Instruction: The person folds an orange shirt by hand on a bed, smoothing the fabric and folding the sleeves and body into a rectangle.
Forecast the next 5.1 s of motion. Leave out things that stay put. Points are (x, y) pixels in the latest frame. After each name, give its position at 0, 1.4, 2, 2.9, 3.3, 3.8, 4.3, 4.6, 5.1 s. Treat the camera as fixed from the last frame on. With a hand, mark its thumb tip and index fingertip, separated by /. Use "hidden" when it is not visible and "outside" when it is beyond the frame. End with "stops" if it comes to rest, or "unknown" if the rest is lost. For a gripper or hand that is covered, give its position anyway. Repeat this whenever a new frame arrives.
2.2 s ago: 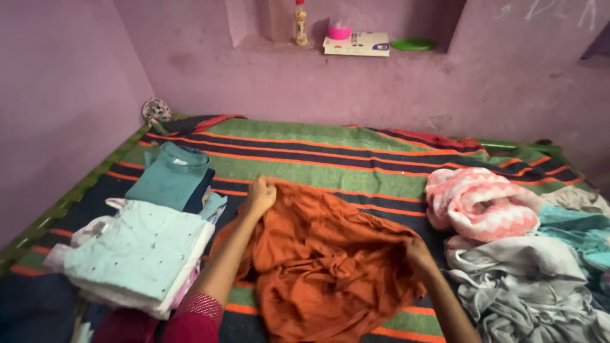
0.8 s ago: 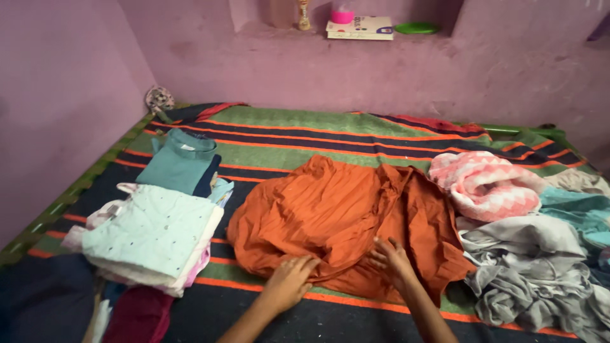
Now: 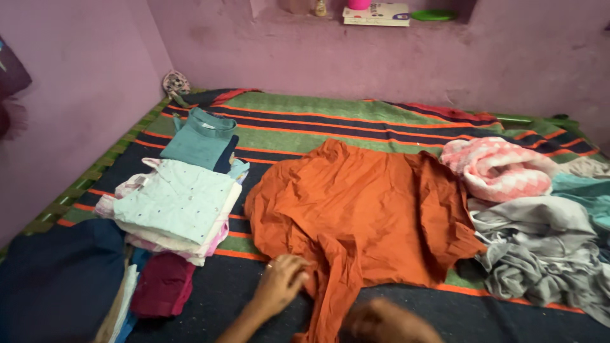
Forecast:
orange shirt: (360, 217) (358, 220) (356, 227) (359, 238) stops
left hand: (300, 271)/(303, 265) (248, 249)/(256, 244) (294, 264)/(293, 262) (302, 325)/(318, 302) (245, 262)/(224, 267) (232, 279)/(216, 266) (277, 260)/(277, 245) (293, 283)/(279, 251) (322, 293)/(319, 289)
right hand: (372, 319)/(360, 296) (477, 267)/(481, 260) (474, 293)/(487, 285) (488, 295)/(502, 292) (332, 267)/(328, 241) (360, 259)/(367, 234) (328, 258)/(344, 240) (342, 271)/(353, 245) (445, 296)/(449, 289)

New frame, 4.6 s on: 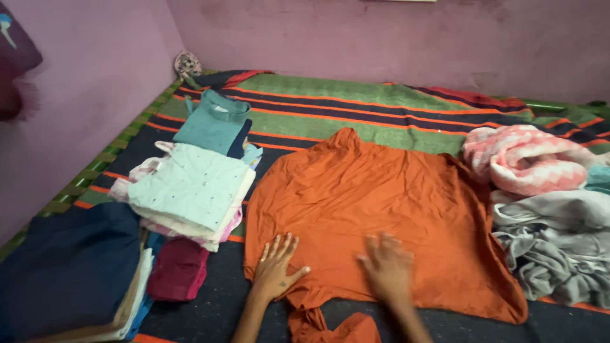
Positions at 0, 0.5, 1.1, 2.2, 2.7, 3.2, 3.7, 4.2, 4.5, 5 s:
orange shirt: (376, 229) (377, 224) (387, 209) (374, 220) (376, 210) (367, 181) (370, 183) (378, 186) (377, 186) (372, 189)
crumpled grey clothes: (555, 246) (555, 246) (555, 246) (555, 246) (555, 246) (555, 246) (555, 246) (606, 234) (596, 232) (596, 232)
left hand: (309, 270)/(295, 237) (340, 281)/(336, 277) (325, 254)/(331, 246) (328, 166)/(319, 156) (327, 152)/(316, 152) (343, 135)/(336, 119) (384, 238)/(379, 213) stops
right hand: (359, 260)/(370, 233) (466, 289)/(470, 282) (534, 287)/(530, 255) (454, 183)/(457, 179) (475, 155)/(470, 156) (430, 143)/(442, 139) (473, 227)/(477, 214) (529, 255)/(534, 239) (494, 227)/(497, 234) (490, 223)/(490, 224)

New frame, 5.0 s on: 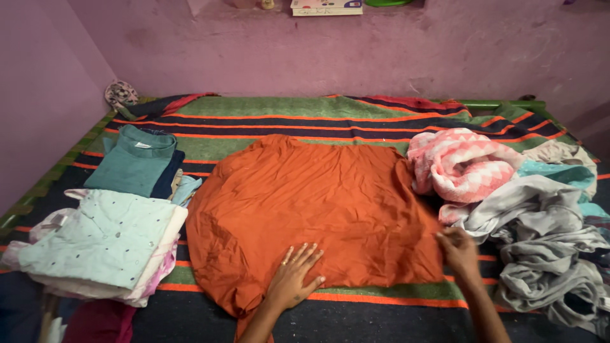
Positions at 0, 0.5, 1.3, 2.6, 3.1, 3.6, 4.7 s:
orange shirt: (313, 217) (308, 218) (316, 225) (310, 240) (316, 238) (314, 237) (319, 233)
left hand: (324, 278)/(320, 249) (326, 292)/(321, 255) (255, 303)/(271, 273) (197, 291)/(173, 303) (191, 303)/(183, 312) (234, 277)/(214, 259) (231, 252)/(228, 245)
right hand: (436, 236)/(437, 236) (425, 255)/(445, 266) (440, 287)/(441, 292) (309, 270)/(328, 246) (322, 276)/(335, 248) (367, 268)/(391, 251) (374, 244)/(392, 234)

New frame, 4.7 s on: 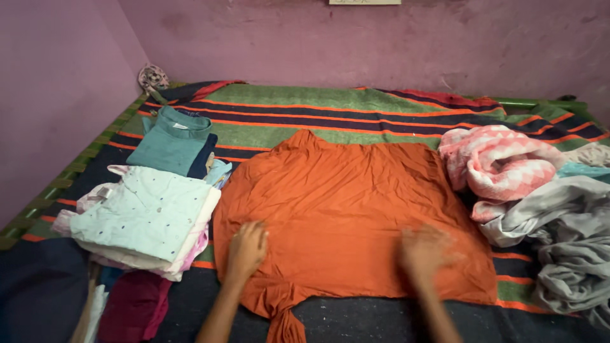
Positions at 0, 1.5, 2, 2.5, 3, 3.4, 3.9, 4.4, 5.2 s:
orange shirt: (351, 221) (347, 224) (349, 225) (346, 229) (347, 234) (343, 227) (346, 214) (343, 214) (348, 216)
left hand: (265, 233)/(262, 227) (315, 264)/(308, 236) (244, 289)/(246, 264) (228, 302)/(257, 277) (222, 315)/(247, 290) (231, 256)/(236, 248) (243, 223)/(226, 232) (241, 224)/(233, 223) (330, 259)/(335, 234)
right hand: (404, 236)/(423, 227) (342, 261)/(352, 237) (444, 279)/(463, 256) (406, 301)/(393, 271) (492, 318)/(463, 283) (488, 265)/(487, 264) (465, 239)/(478, 246) (461, 238)/(474, 244) (434, 253)/(449, 230)

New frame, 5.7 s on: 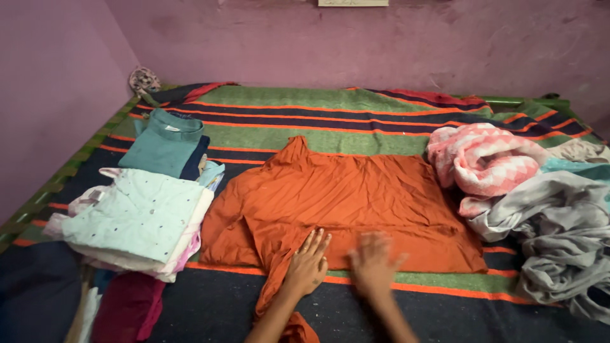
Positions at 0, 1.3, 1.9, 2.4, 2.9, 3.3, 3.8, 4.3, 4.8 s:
orange shirt: (343, 214) (319, 217) (328, 214) (330, 214) (334, 214) (336, 214) (339, 212) (345, 219) (350, 239)
left hand: (323, 259)/(326, 233) (199, 249)/(198, 250) (192, 250)/(186, 242) (192, 258)/(192, 256) (193, 262)/(192, 259) (189, 257)/(184, 251) (279, 273)/(280, 245) (241, 271)/(267, 252) (272, 295)/(280, 284)
right hand: (350, 253)/(368, 230) (357, 181)/(345, 179) (363, 268)/(366, 242) (320, 277)/(321, 265) (279, 272)/(278, 262) (281, 272)/(280, 263) (391, 268)/(382, 248) (476, 278)/(458, 252) (465, 283)/(461, 263)

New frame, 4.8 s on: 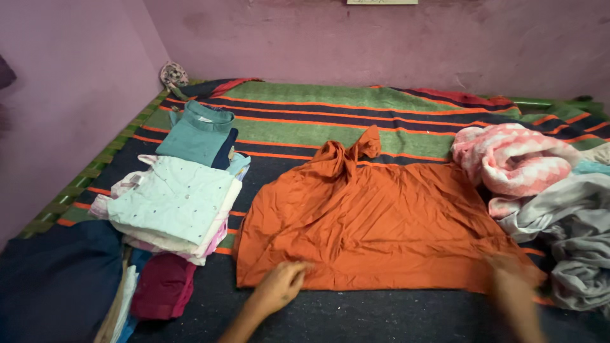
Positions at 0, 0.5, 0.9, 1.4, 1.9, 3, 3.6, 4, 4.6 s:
left hand: (300, 277)/(308, 269) (332, 280)/(325, 247) (316, 278)/(301, 238) (298, 273)/(286, 237) (309, 277)/(305, 246) (310, 276)/(306, 248) (285, 219)/(279, 222) (277, 226)/(274, 222) (306, 215)/(301, 219)
right hand: (493, 278)/(489, 259) (341, 273)/(347, 247) (473, 282)/(465, 262) (456, 249)/(472, 235) (340, 191)/(337, 189) (361, 232)/(362, 225) (354, 235)/(357, 238) (358, 239)/(371, 230) (358, 237)/(369, 228)

